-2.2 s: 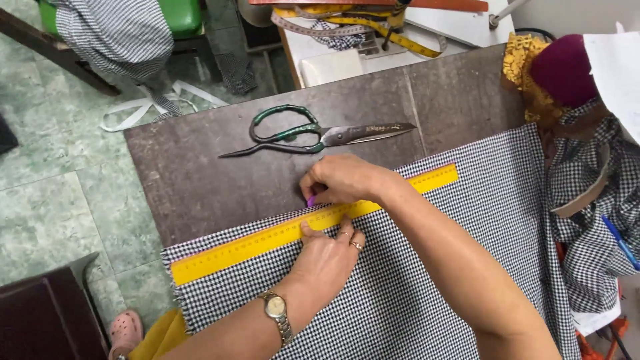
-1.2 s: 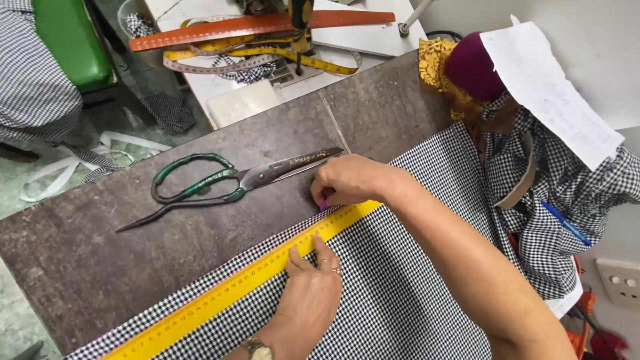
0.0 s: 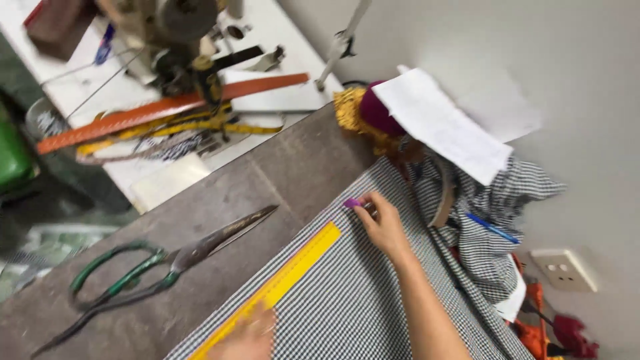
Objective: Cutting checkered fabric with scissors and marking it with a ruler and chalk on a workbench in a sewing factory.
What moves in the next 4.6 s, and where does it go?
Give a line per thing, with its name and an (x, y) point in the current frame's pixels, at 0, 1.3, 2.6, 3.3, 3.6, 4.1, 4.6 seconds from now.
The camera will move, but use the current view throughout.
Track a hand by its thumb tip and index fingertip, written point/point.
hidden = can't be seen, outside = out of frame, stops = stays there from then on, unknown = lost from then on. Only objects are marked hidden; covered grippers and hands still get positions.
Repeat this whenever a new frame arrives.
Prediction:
yellow ruler: (262, 298) (324, 257) (322, 244) (306, 257) stops
purple tailor's chalk: (352, 203) (404, 183) (397, 175) stops
left hand: (237, 357)/(260, 342) (327, 275)/(317, 245) (319, 265)/(314, 228) (298, 287)/(297, 258) (289, 285)/(295, 256) (288, 287)/(296, 260) (358, 252)/(350, 243)
right hand: (356, 206)/(359, 207) (407, 190)/(409, 186) (399, 182)/(403, 180) stops

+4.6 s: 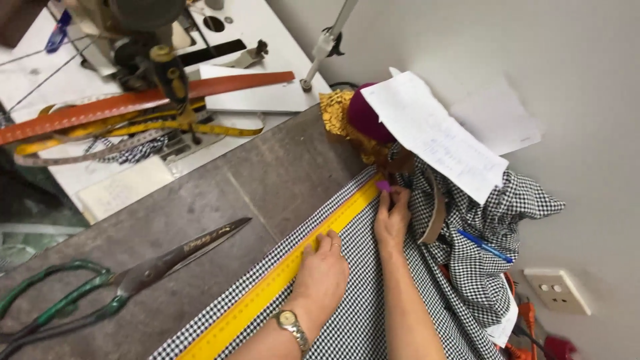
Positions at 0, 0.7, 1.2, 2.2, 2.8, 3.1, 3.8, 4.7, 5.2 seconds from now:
yellow ruler: (285, 272) (282, 270) (280, 272) (298, 264) (306, 257) (307, 253) (301, 256) (258, 319) (159, 172)
purple tailor's chalk: (384, 186) (272, 230) (269, 252) (336, 205) (355, 187) (369, 175) hidden outside (255, 223)
left hand: (341, 269)/(334, 258) (342, 256)/(343, 269) (338, 252)/(339, 261) (367, 246)/(355, 234) (367, 236)/(356, 225) (365, 235)/(355, 224) (371, 235)/(354, 217) (222, 347)/(215, 333) (90, 243)/(94, 238)
right hand: (387, 192)/(391, 191) (279, 230)/(278, 224) (277, 254)/(274, 257) (338, 207)/(333, 213) (359, 187)/(351, 194) (373, 170)/(367, 180) (378, 164)/(375, 169) outside (270, 230)/(278, 223)

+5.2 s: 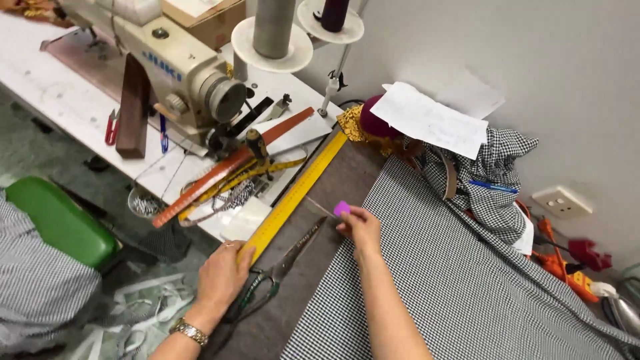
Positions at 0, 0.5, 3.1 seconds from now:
yellow ruler: (293, 195) (297, 192) (338, 253)
purple tailor's chalk: (341, 209) (337, 189) (390, 234)
left hand: (252, 250)/(247, 249) (268, 251)/(259, 222) outside
right hand: (343, 215)/(345, 210) (345, 193)/(352, 192) outside

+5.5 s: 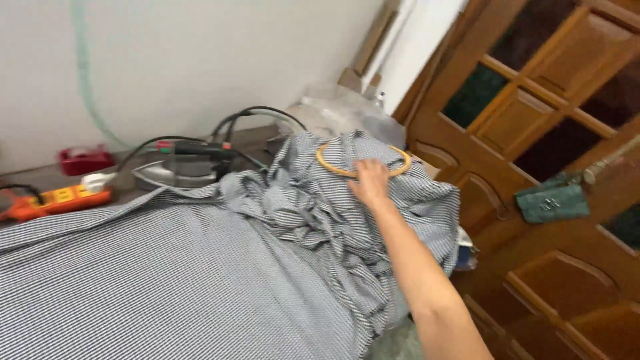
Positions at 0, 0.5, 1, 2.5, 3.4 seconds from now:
orange hoop: (363, 160) (380, 162) (380, 162) hidden hidden
right hand: (349, 183)/(353, 166) (372, 268)/(370, 263) outside unknown

